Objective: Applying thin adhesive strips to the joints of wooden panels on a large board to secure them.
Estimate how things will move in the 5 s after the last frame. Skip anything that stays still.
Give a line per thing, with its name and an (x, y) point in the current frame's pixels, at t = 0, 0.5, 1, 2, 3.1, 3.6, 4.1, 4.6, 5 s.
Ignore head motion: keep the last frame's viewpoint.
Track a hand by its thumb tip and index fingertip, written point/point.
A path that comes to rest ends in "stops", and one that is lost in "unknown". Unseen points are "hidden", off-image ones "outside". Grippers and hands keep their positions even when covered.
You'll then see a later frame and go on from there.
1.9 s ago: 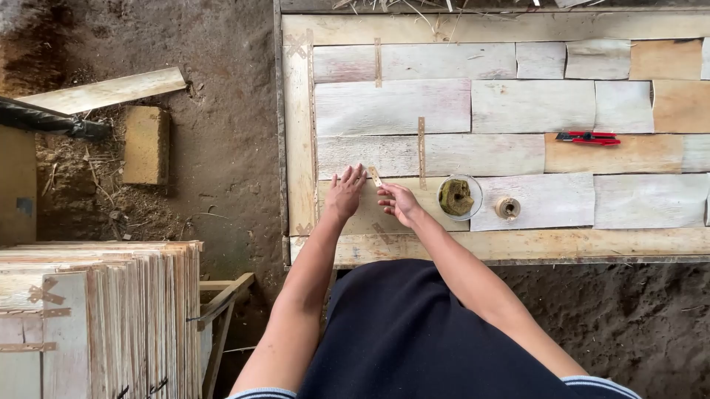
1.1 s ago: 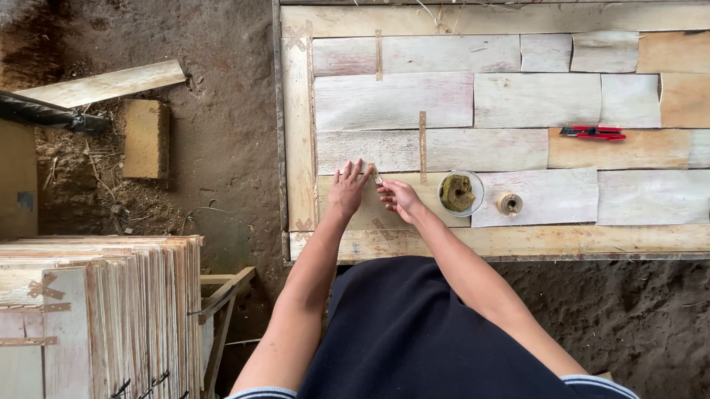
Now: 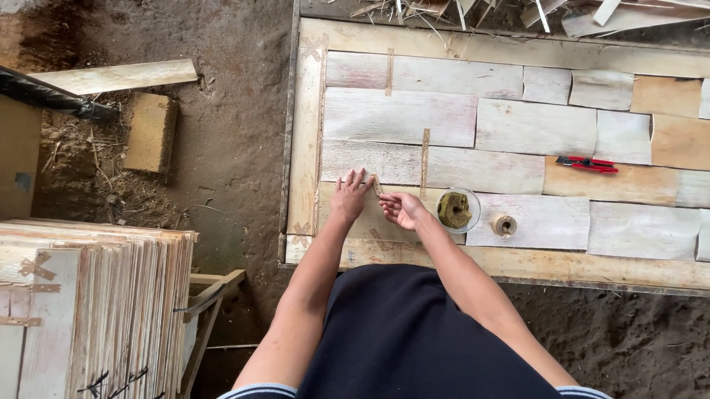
left hand: (358, 195)/(374, 179) (357, 197)/(375, 180) (356, 198)/(375, 181) (357, 196)/(377, 182) (364, 200)/(381, 196) (353, 212)/(376, 189) (351, 211)/(368, 177) (356, 206)/(375, 183) (363, 200)/(378, 180)
right hand: (389, 193)/(379, 196) (388, 195)/(383, 191) (393, 196)/(376, 178) (393, 204)/(379, 189) (393, 207)/(376, 188) (391, 198)/(374, 183) (391, 198)/(372, 178) (392, 203)/(375, 179) (395, 206)/(392, 206)

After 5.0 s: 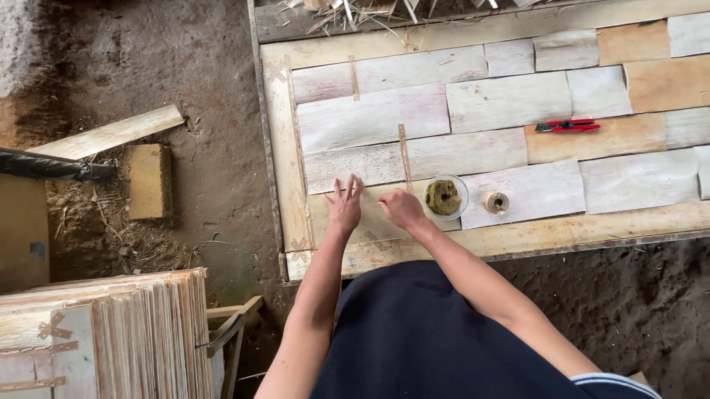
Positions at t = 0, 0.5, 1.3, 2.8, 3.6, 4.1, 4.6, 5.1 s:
roll of brown tape: (496, 203) (496, 203) hidden (510, 186) hidden hidden (588, 202) (592, 204)
clear bowl with sponge: (445, 197) (445, 197) (445, 197) (445, 197) (448, 164) (450, 156) stops
left hand: (348, 204)/(360, 181) (346, 210)/(356, 180) (364, 211)/(369, 187) (376, 203)/(376, 179) (427, 170)/(426, 163) (459, 202)/(458, 196) (464, 205)/(465, 194) (464, 209)/(461, 192)
right hand: (381, 204)/(379, 205) (447, 174)/(445, 177) (478, 172)/(474, 175) (512, 179)/(507, 178) (590, 193)/(607, 185) (585, 200)/(592, 197) (582, 203)/(589, 201) (587, 206)/(587, 204)

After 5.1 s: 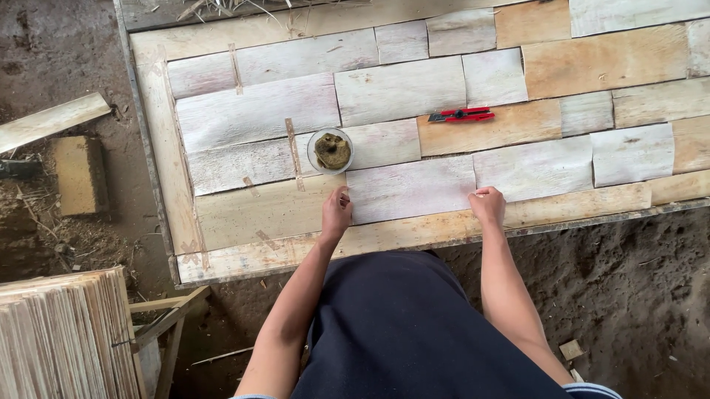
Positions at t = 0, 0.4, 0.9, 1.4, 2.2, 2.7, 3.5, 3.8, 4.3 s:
right hand: (470, 199)/(473, 196) (470, 197)/(473, 195) (470, 198)/(473, 195) (477, 195)/(473, 194) (475, 193)/(474, 192) (477, 194)/(473, 192) (481, 195)/(510, 190) stops

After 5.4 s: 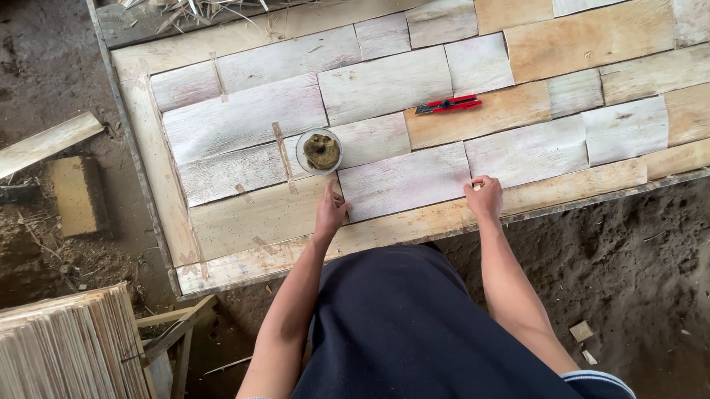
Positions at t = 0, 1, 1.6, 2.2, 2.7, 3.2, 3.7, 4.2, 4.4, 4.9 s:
roll of brown tape: (478, 185) (352, 190) (294, 219) (249, 215) (245, 222) (250, 216) (239, 221) stops
left hand: (350, 205)/(335, 179) (366, 208)/(345, 173) (309, 234)/(288, 195) (274, 230)/(256, 197) (253, 232)/(253, 207) (264, 231)/(252, 197) (257, 235)/(246, 199) (249, 220)/(248, 198) (247, 220)/(249, 202) (250, 222)/(254, 202)
right hand: (464, 188)/(470, 186) (341, 203)/(347, 172) (282, 236)/(283, 206) (236, 232)/(234, 205) (235, 233)/(231, 217) (242, 226)/(241, 201) (242, 216)/(244, 209) (251, 201)/(254, 199) (237, 220)/(245, 195) (249, 209)/(254, 194)

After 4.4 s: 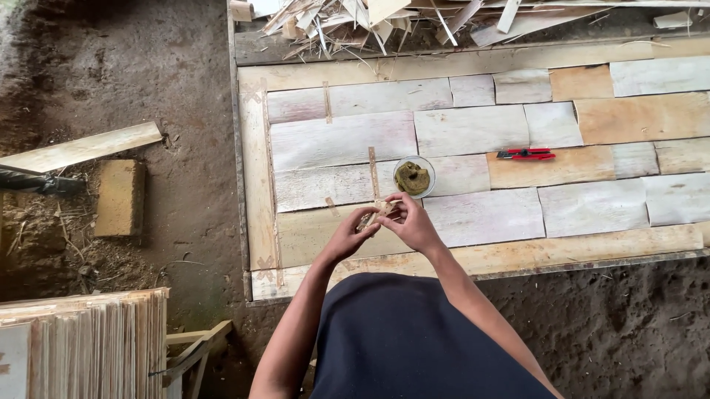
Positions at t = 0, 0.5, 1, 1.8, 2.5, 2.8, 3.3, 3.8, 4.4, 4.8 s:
roll of brown tape: (368, 221) (369, 223) (372, 227) (373, 231) (372, 230) (374, 238) (374, 235) (373, 232) stops
long brown tape strip: hidden (386, 210) (393, 205) (397, 200) (387, 201) (404, 201) (400, 209) (395, 210) (396, 199) (399, 195)
left hand: (378, 225)/(378, 208) (379, 227)/(379, 210) (378, 229)/(382, 210) (378, 231)/(382, 214) (376, 232)/(382, 216) (381, 241)/(386, 224) (380, 235)/(388, 222) (383, 228)/(389, 219) (383, 229)/(382, 220) (379, 228)/(381, 214)
right hand: (378, 221)/(385, 199) (387, 213)/(392, 200) (379, 217)/(382, 214) (384, 217)/(384, 212) (381, 219)/(381, 213) (393, 201)/(392, 194) (413, 189)/(402, 180) (379, 227)/(379, 215) (384, 219)/(387, 215) (385, 217)/(385, 211)

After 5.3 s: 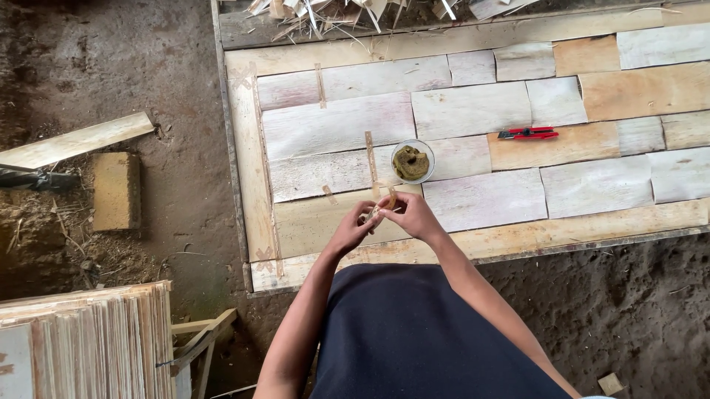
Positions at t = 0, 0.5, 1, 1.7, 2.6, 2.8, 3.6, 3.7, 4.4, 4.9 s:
roll of brown tape: (367, 218) (367, 219) (368, 219) (368, 221) (367, 220) (367, 219) (371, 213) (364, 210) (357, 228) (357, 228)
long brown tape strip: (392, 195) (389, 183) (389, 185) (392, 189) (388, 192) (391, 192) (393, 174) (404, 160) (361, 207) (355, 192)
left hand: (381, 217)/(378, 205) (379, 218)/(377, 203) (380, 222)/(379, 205) (379, 219)/(380, 208) (380, 219)/(378, 210) (378, 216)/(378, 209) (366, 209)/(381, 206) (363, 209)/(371, 204) (360, 185)/(373, 188) (328, 173)/(336, 167)
right hand: (381, 213)/(379, 203) (382, 211)/(380, 202) (378, 214)/(381, 206) (379, 217)/(380, 208) (379, 219)/(379, 209) (378, 217)/(378, 208) (382, 207)/(389, 197) (393, 197)/(400, 192) (368, 230)/(366, 229) (400, 224)/(398, 220)

